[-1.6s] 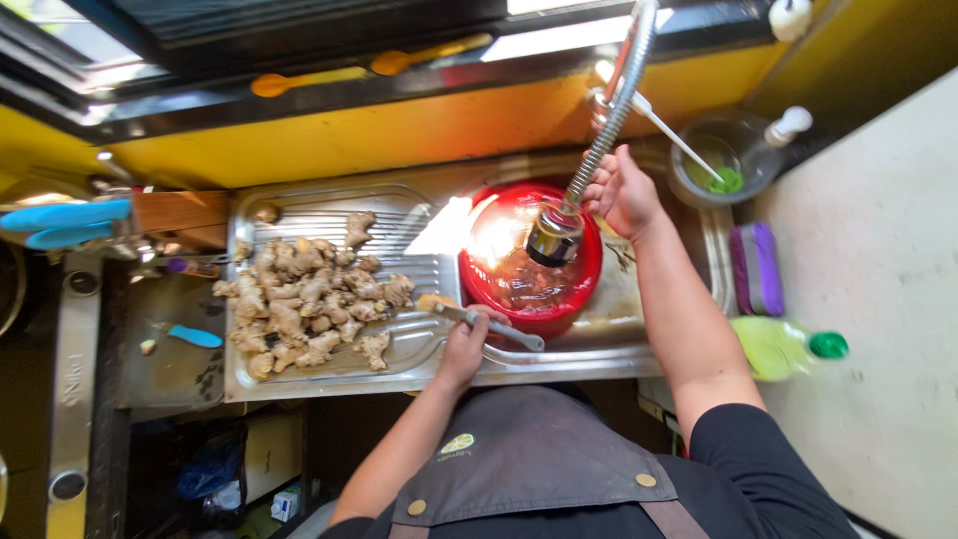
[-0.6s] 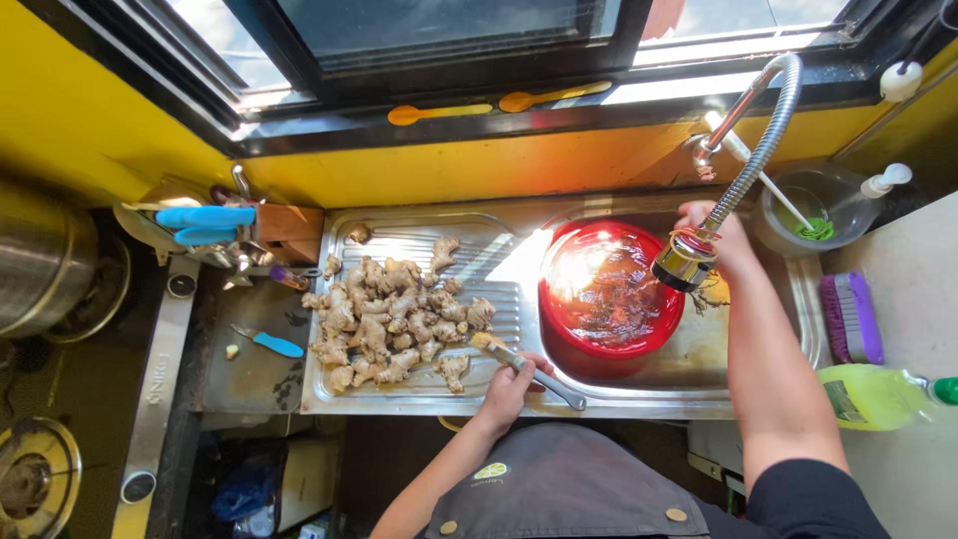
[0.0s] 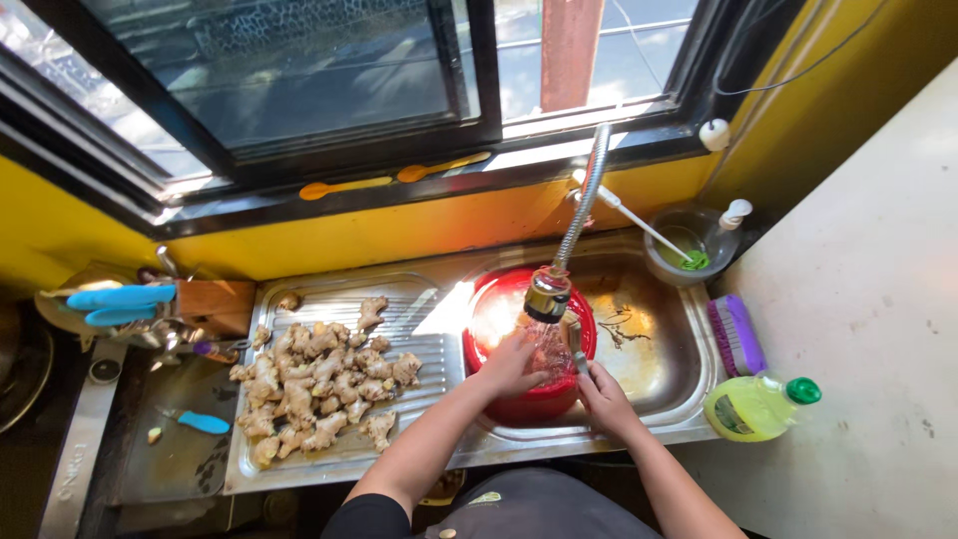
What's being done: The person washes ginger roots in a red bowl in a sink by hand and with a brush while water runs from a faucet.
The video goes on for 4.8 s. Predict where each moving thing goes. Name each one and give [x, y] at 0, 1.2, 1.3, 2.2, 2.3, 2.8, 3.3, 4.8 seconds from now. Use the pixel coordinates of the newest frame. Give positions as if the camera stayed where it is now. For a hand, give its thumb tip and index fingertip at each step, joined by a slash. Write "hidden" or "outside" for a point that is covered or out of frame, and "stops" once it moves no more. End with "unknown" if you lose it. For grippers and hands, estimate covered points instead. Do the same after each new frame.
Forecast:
grey-handled scrub brush: [578, 353] [593, 367] [596, 368] [625, 341] [620, 344] [575, 359] [603, 355] [583, 348]
knobby ginger root: hidden [564, 347] [552, 347] [541, 334] [541, 339] [542, 356] [538, 337] [544, 347]
left hand: [544, 378]/[537, 342] [560, 336]/[570, 330] [548, 329]/[555, 322] [529, 314]/[547, 303] [529, 317]/[543, 306] [531, 326]/[548, 325] [523, 321]/[538, 321] [544, 337]/[550, 321]
right hand: [579, 376]/[573, 379] [600, 378]/[593, 364] [606, 378]/[602, 370] [631, 350]/[630, 345] [627, 353]/[625, 354] [586, 368]/[582, 361] [614, 367]/[611, 360] [592, 357]/[584, 348]

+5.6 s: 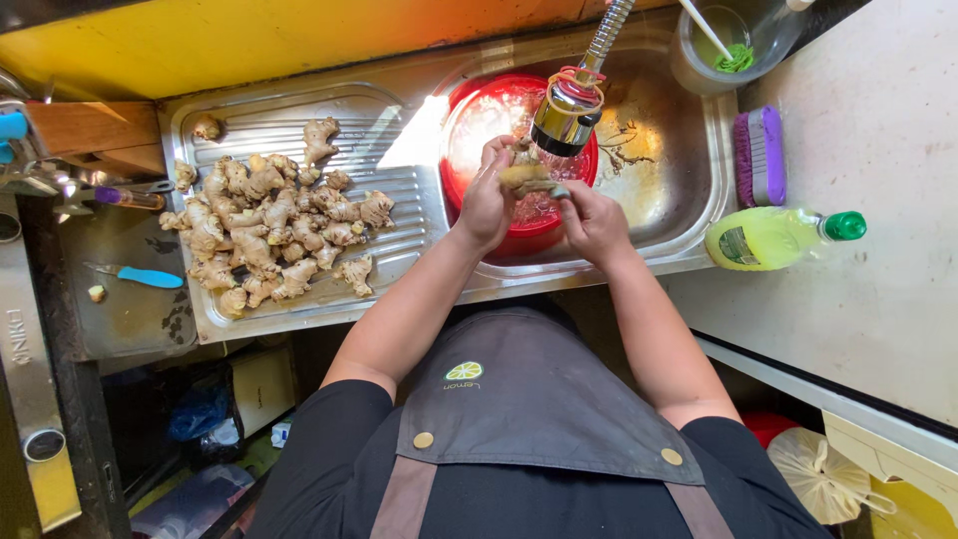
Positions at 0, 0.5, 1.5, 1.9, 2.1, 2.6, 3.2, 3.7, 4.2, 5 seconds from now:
grey-handled scrub brush: [555, 190] [567, 174] [576, 190] [571, 191] [557, 194] [578, 198] [561, 211] [594, 195] [700, 197] [675, 189]
knobby ginger root: [518, 174] [533, 177] [514, 195] [512, 195] [513, 192] [507, 201] [516, 216] [513, 192] hidden hidden
left hand: [503, 154]/[520, 148] [529, 180]/[525, 147] [522, 199]/[527, 188] [504, 176]/[515, 175] [504, 175]/[517, 170] [495, 178]/[518, 186] [495, 176]/[523, 209] [505, 169]/[530, 198] [555, 182]/[560, 182] [571, 162]/[578, 150]
right hand: [560, 198]/[555, 194] [570, 180]/[556, 173] [583, 198]/[577, 184] [580, 202]/[572, 189] [566, 209]/[556, 194] [587, 210]/[576, 202] [568, 224]/[554, 211] [599, 203]/[593, 189] [695, 215]/[681, 209] [677, 201]/[659, 203]

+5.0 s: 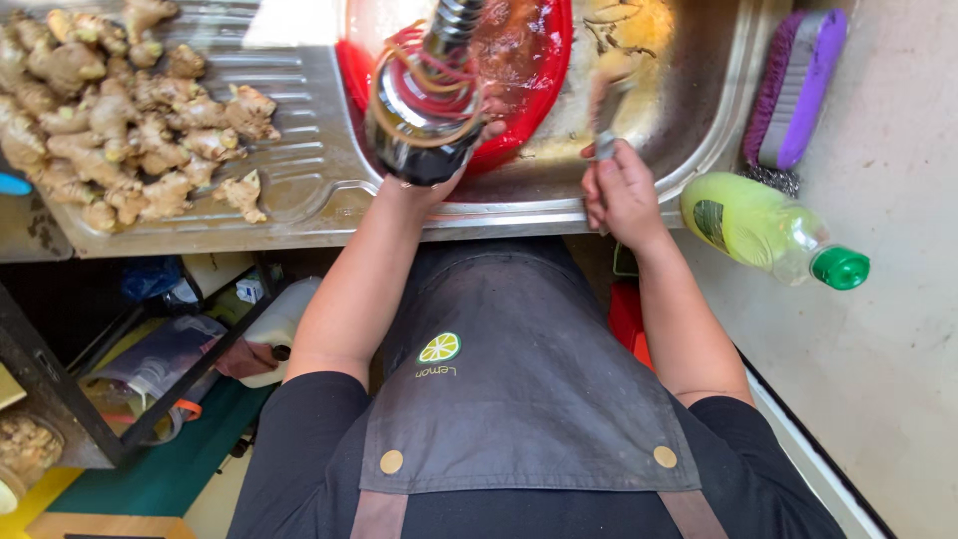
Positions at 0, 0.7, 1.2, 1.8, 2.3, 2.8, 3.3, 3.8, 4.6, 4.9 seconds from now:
grey-handled scrub brush: [605, 138] [415, 158] [455, 161] [476, 158] [453, 49] [370, 56] [448, 17] [412, 78] [445, 79] [361, 31]
knobby ginger root: hidden [340, 126] [319, 139] [359, 131] [415, 114] [355, 114] [359, 98] [356, 71] [307, 103] [310, 164]
left hand: [453, 105]/[472, 76] [289, 91]/[331, 100] [271, 95]/[313, 107] [324, 77]/[368, 104] [404, 115]/[397, 90] [379, 131]/[351, 80] [358, 114]/[341, 99] [328, 32]/[359, 52] [278, 60]/[307, 79] [280, 133]/[311, 136]
right hand: [602, 158]/[583, 153] [428, 174]/[424, 162] [459, 175]/[460, 167] [479, 176]/[474, 172] [437, 103]/[436, 92] [355, 102]/[348, 92] [406, 65]/[410, 79] [404, 91]/[415, 104] [427, 93]/[440, 114] [361, 83]/[369, 90]

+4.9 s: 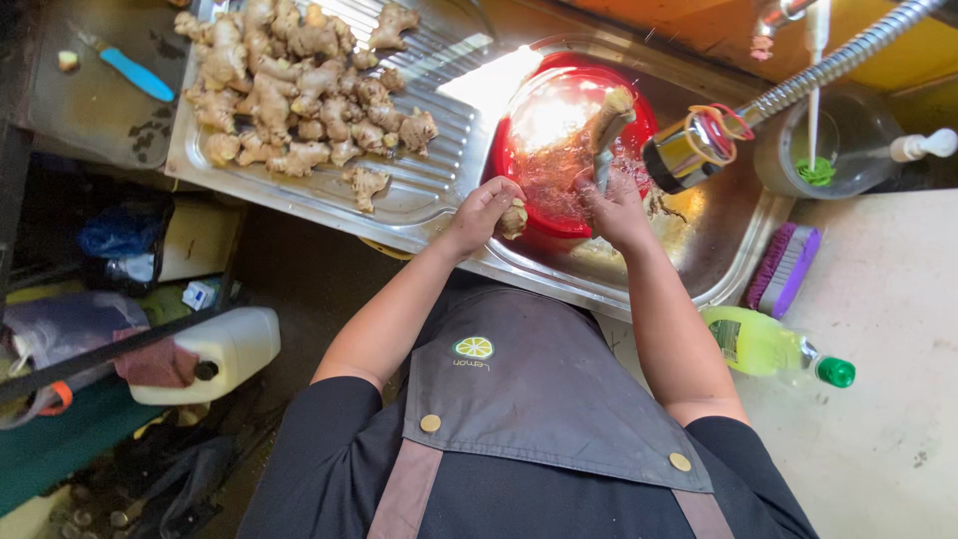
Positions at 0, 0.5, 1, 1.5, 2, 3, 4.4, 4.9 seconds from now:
grey-handled scrub brush: [603, 157] [477, 128] [592, 225] [610, 200] [632, 228] [603, 223] [611, 222] [644, 226]
knobby ginger root: [512, 219] [432, 183] [556, 178] [590, 207] [559, 198] hidden [357, 123] [357, 123]
left hand: [512, 188]/[522, 200] [426, 184]/[438, 170] [544, 172]/[560, 158] [570, 202]/[579, 181] [542, 197]/[562, 177] [449, 173]/[451, 137] [564, 177]/[579, 168] [571, 176]/[592, 170]
right hand: [580, 186]/[580, 192] [483, 153]/[474, 140] [599, 234]/[600, 221] [611, 206]/[599, 206] [632, 238]/[629, 226] [599, 239]/[594, 232] [614, 234]/[611, 227] [637, 237]/[633, 232]

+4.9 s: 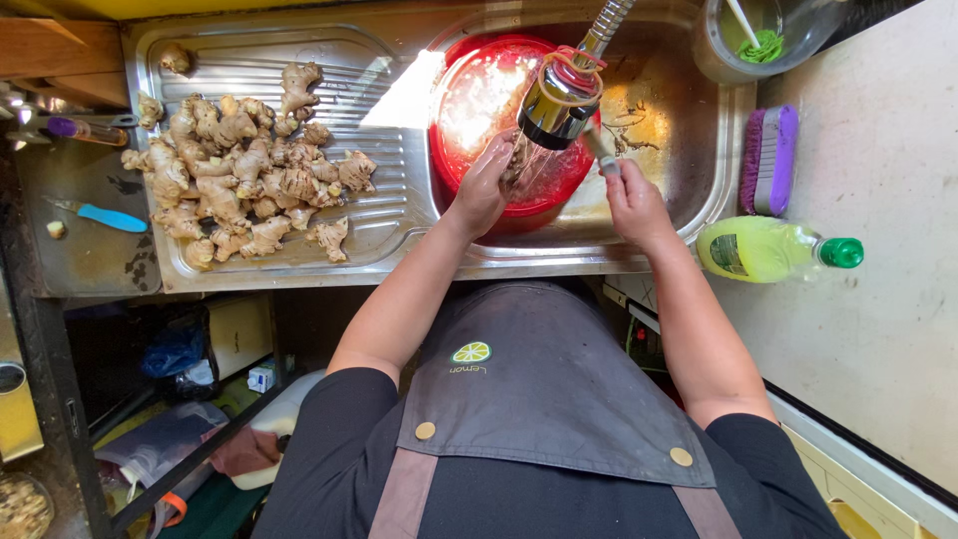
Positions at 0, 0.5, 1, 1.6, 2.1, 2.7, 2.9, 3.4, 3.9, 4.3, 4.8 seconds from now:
grey-handled scrub brush: [606, 163] [539, 190] [547, 183] [546, 195] [583, 172] [597, 162] [551, 181] [536, 187] [550, 200] [562, 201] [576, 170]
left hand: [508, 146]/[528, 132] [527, 155]/[533, 132] [499, 131]/[508, 117] [487, 113]/[520, 99] [498, 124]/[526, 129] [488, 126]/[514, 142] [532, 162]/[517, 120] [486, 131]/[498, 127] [491, 123]/[513, 118] [530, 144]/[511, 110] [484, 139]/[505, 133]
right hand: [602, 177]/[598, 173] [541, 202]/[535, 150] [552, 205]/[544, 152] [554, 211]/[547, 158] [574, 198]/[579, 144] [597, 179]/[585, 147] [562, 195]/[551, 161] [538, 201]/[532, 156] [555, 214]/[550, 172] [565, 205]/[561, 165] [585, 189]/[571, 155]

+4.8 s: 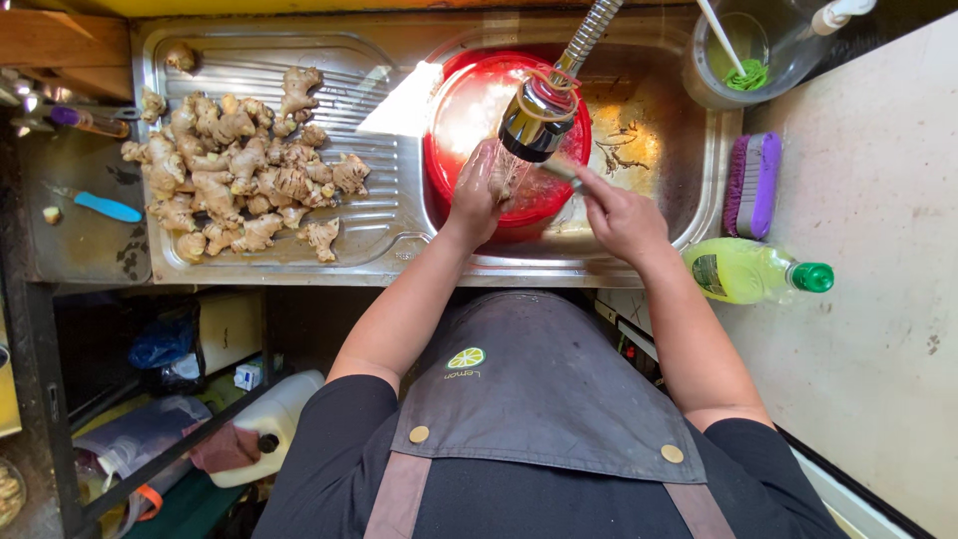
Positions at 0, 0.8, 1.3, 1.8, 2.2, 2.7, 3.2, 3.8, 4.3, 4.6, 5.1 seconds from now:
grey-handled scrub brush: [575, 181] [562, 192] [555, 193] [554, 174] [561, 159] [579, 183] [584, 156] [634, 165] [645, 175] [629, 178] [613, 180]
knobby ginger root: [506, 177] [513, 195] [515, 182] [524, 176] [513, 178] [529, 184] [541, 171] [511, 167] [522, 172] [522, 171] [518, 160]
left hand: [485, 148]/[506, 143] [499, 150]/[525, 177] [488, 146]/[512, 147] [519, 163]/[517, 142] [511, 168]/[518, 157] [525, 162]/[536, 146] [528, 186]/[533, 173] [503, 147]/[517, 161] [552, 166]/[552, 161] [545, 164]/[547, 157] [541, 164]/[541, 143]
right hand: [583, 200]/[570, 167] [574, 213]/[560, 181] [574, 211]/[562, 180] [560, 188]/[544, 168] [561, 174]/[550, 157] [582, 197]/[580, 172] [552, 177]/[557, 172] [601, 188]/[621, 192] [617, 199]/[623, 203] [601, 201]/[611, 207] [588, 204]/[601, 211]

